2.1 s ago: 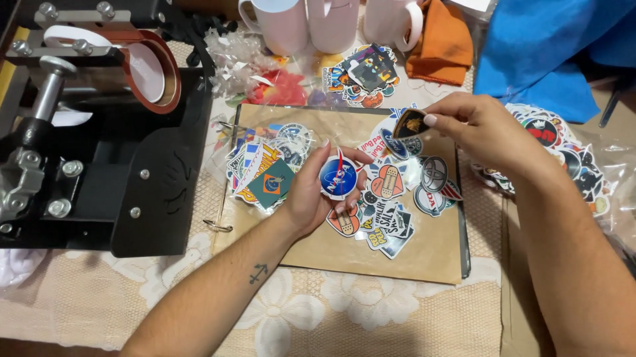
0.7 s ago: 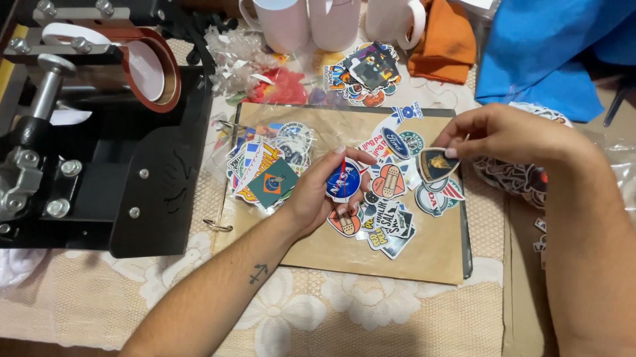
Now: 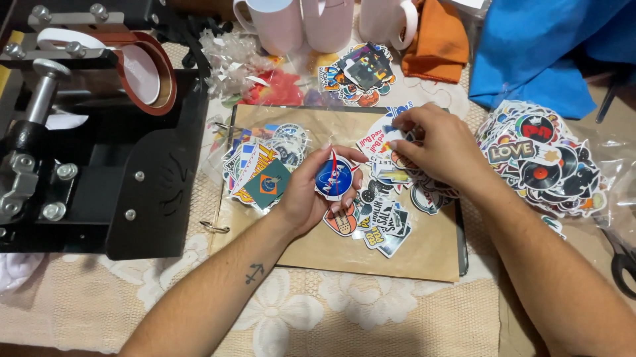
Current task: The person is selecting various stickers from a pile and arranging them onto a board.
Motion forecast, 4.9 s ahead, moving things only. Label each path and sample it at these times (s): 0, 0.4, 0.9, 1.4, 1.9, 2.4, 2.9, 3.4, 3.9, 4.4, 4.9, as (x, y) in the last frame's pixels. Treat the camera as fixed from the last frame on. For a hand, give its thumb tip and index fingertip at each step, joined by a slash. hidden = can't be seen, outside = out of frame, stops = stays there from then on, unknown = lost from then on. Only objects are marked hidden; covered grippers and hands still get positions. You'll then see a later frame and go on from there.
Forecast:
heart sticker with bandage: (340, 220) (340, 220) (340, 220) (340, 220) (340, 220) (340, 220) (340, 220) (328, 250) (397, 324) (498, 264) (483, 248)
heart sticker with bandage: (400, 159) (411, 142) (416, 136) (420, 129) (424, 123) stops
pile of brand logo stickers: (393, 157) (392, 154) (390, 148) (387, 145) (413, 158) stops
left hand: (328, 145)/(364, 154) (328, 145)/(365, 154) (327, 144)/(364, 155) (326, 143)/(365, 155) (323, 142)/(358, 153) (339, 151)/(362, 150) (325, 149)/(349, 147) stops
right hand: (394, 148)/(397, 123) (395, 170)/(397, 119) (388, 180)/(386, 149) (394, 152)/(389, 145) (360, 180)/(356, 189) (370, 175)/(365, 160) (354, 287)/(357, 226) (342, 295)/(329, 260) (415, 356)/(401, 338) (510, 287)/(505, 284) (486, 240)/(489, 232)

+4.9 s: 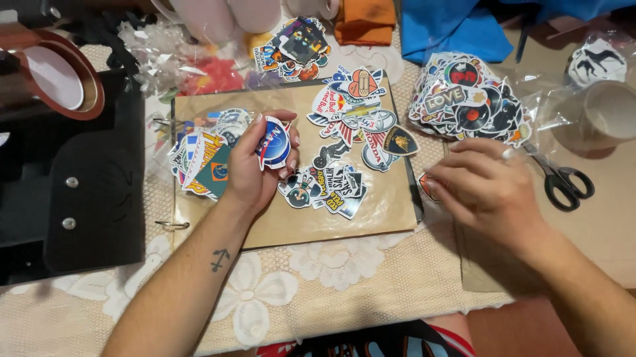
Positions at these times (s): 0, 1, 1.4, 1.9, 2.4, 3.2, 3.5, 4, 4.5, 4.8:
stack of stickers with NASA logo: (273, 142) (278, 145) (278, 144) (276, 144) (279, 145) (278, 145) (276, 145) (289, 147) (304, 89) (296, 51)
heart sticker with bandage: (362, 84) (362, 84) (359, 83) (369, 75) (377, 100) stops
clear plastic bag of stickers: (204, 147) (204, 147) (204, 147) (204, 147) (204, 147) (204, 147) (204, 147) (204, 147) (204, 147) (223, 149)
pile of brand logo stickers: (355, 115) (341, 108) (312, 104) stops
pile of black-and-white text stickers: (329, 184) (329, 184) (329, 184) (329, 184) (329, 184) (303, 200) (298, 196) (325, 192) (329, 186) (329, 186)
left hand: (264, 116)/(293, 117) (266, 119)/(296, 116) (268, 118)/(298, 119) (267, 117)/(297, 119) (272, 119)/(298, 120) (267, 116)/(297, 113) (264, 117)/(293, 113) (284, 130)/(288, 124) (262, 47)/(246, 14) (259, 65)/(245, 56)
right hand: (431, 179)/(433, 171) (370, 141)/(360, 130) (363, 84)/(371, 70) (372, 65)/(369, 72) (362, 96)/(365, 74) (299, 223)/(299, 185) (296, 213)/(288, 188) (312, 179)/(313, 156) (309, 94)/(312, 80) (302, 58)/(308, 58)

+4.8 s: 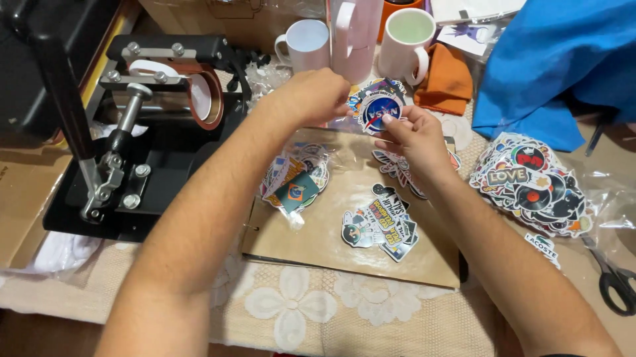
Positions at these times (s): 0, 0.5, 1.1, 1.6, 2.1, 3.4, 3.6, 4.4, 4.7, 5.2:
stack of stickers with NASA logo: (381, 111) (353, 73) (311, 146) hidden hidden hidden hidden hidden hidden hidden
green Brazil flag sticker: (296, 192) (296, 192) (296, 192) (296, 192) (296, 192) (356, 125) (368, 101) (362, 93) (369, 60) (330, 118)
clear plastic bag of stickers: (296, 173) (288, 171) (281, 172) (276, 184) (299, 190) (292, 184) (293, 182) (300, 182) (297, 180) (294, 182)
left hand: (347, 115)/(337, 105) (313, 128)/(313, 117) (307, 103)/(314, 101) (296, 101)/(304, 100) (312, 116)/(328, 89) (302, 114)/(324, 97) (328, 76)/(343, 68) (343, 84)/(349, 74) (316, 85)/(327, 88) (323, 87)/(311, 84)
right hand: (385, 118)/(389, 118) (355, 78)/(353, 76) (327, 137)/(321, 147) (300, 170)/(290, 166) (406, 184)/(399, 170) (368, 137)/(363, 131) (376, 118)/(376, 108) (373, 104)/(379, 95) (373, 77)/(377, 74) (345, 119)/(339, 119)

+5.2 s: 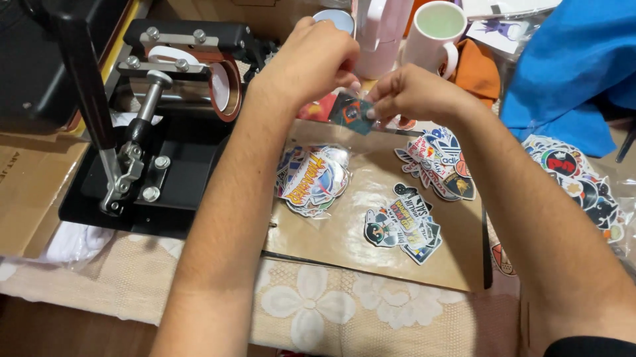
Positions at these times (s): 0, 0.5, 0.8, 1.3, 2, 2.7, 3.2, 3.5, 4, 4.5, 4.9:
heart sticker with bandage: (470, 162) (470, 162) (470, 162) (470, 162) (470, 162) (439, 181) (418, 195) (410, 203) (416, 215) (422, 226) (422, 226)
green Brazil flag sticker: (353, 112) (304, 154) (299, 158) stops
clear plastic bag of stickers: (313, 177) (295, 185) (295, 186) (296, 180) stops
pile of brand logo stickers: (437, 163) (437, 163) (437, 163) (437, 163) (437, 163) (427, 152) (414, 179) (400, 195) (420, 230) stops
pile of black-and-white text stickers: (403, 225) (403, 225) (403, 225) (422, 225) (412, 216) (415, 219) (417, 230) (414, 236) (398, 265) stops
oval Toyota logo sticker: hidden hidden hidden hidden hidden hidden hidden hidden (428, 229) (428, 221) (444, 224)
left hand: (349, 80)/(337, 77) (320, 95)/(306, 88) (290, 77)/(286, 80) (421, 243)/(415, 184) (390, 246)/(392, 202) (415, 232)/(395, 181) (408, 223)/(391, 178) (404, 219)/(391, 179) (395, 217)/(385, 183) (399, 220)/(391, 199) (402, 206)/(411, 198)
right hand: (370, 114)/(363, 114) (319, 143)/(321, 142) (326, 92)/(336, 94) (609, 212)/(599, 200) (415, 245)/(422, 182) (424, 160)/(449, 127) (424, 183)/(448, 150) (413, 191)/(412, 157) (438, 186)/(433, 161) (432, 235)/(437, 210) (457, 233)/(455, 199)

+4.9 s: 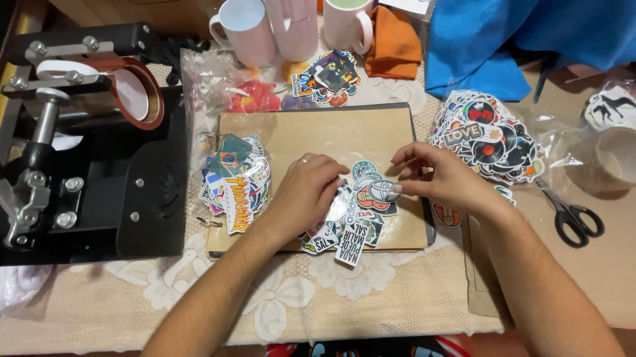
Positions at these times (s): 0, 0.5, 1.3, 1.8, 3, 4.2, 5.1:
black Lamborghini shield sticker: hidden hidden (384, 186) (400, 128) hidden hidden hidden
heart sticker with bandage: (369, 196) (369, 196) (381, 166) (425, 108) (379, 141) (387, 119) (383, 120)
oval Toyota logo sticker: (385, 190) (402, 153) (400, 113) (400, 113) (400, 113) hidden hidden
round Nissan logo sticker: hidden hidden hidden (371, 169) (370, 150) hidden hidden
round green Starbucks sticker: (364, 172) (364, 172) (364, 172) (364, 172) (364, 172) (365, 176) (364, 151)
round green Starbucks sticker: hidden hidden hidden (378, 195) (378, 195) (378, 195) (382, 158)
left hand: (342, 181)/(350, 172) (366, 189)/(370, 172) (370, 180)/(367, 170) (360, 165)/(363, 154) (367, 153)/(367, 140) (364, 174)/(363, 163) (356, 150)/(358, 143)
right hand: (397, 197)/(393, 165) (398, 169)/(402, 153) (386, 174)/(384, 158) (421, 117)/(422, 104) (381, 149)/(394, 130) (393, 125)/(399, 103) (388, 165)/(387, 147)

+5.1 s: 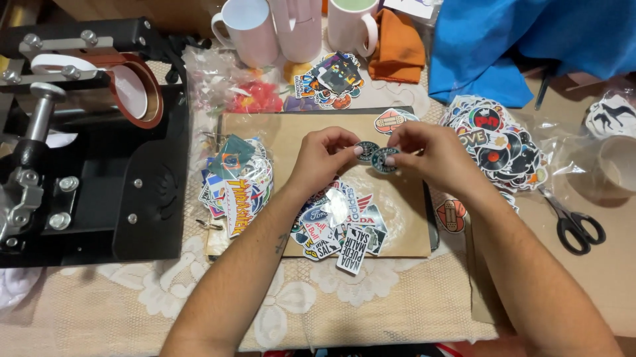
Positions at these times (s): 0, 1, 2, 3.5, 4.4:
round green Starbucks sticker: (385, 160) (403, 126) hidden hidden hidden
Adidas trefoil sticker: (343, 203) (339, 200) (395, 125) stops
Red Bull logo sticker: hidden hidden (331, 189) (514, 217) (508, 219)
Red Bull logo sticker: hidden hidden hidden (327, 185) (345, 186)
left hand: (359, 152)/(360, 144) (324, 213)/(340, 176) (328, 194)/(332, 173) (320, 186)/(327, 172) (313, 203)/(315, 190)
right hand: (391, 167)/(390, 149) (355, 207)/(357, 190) (344, 193)/(342, 177) (484, 208)/(492, 200) (354, 187)/(353, 181)

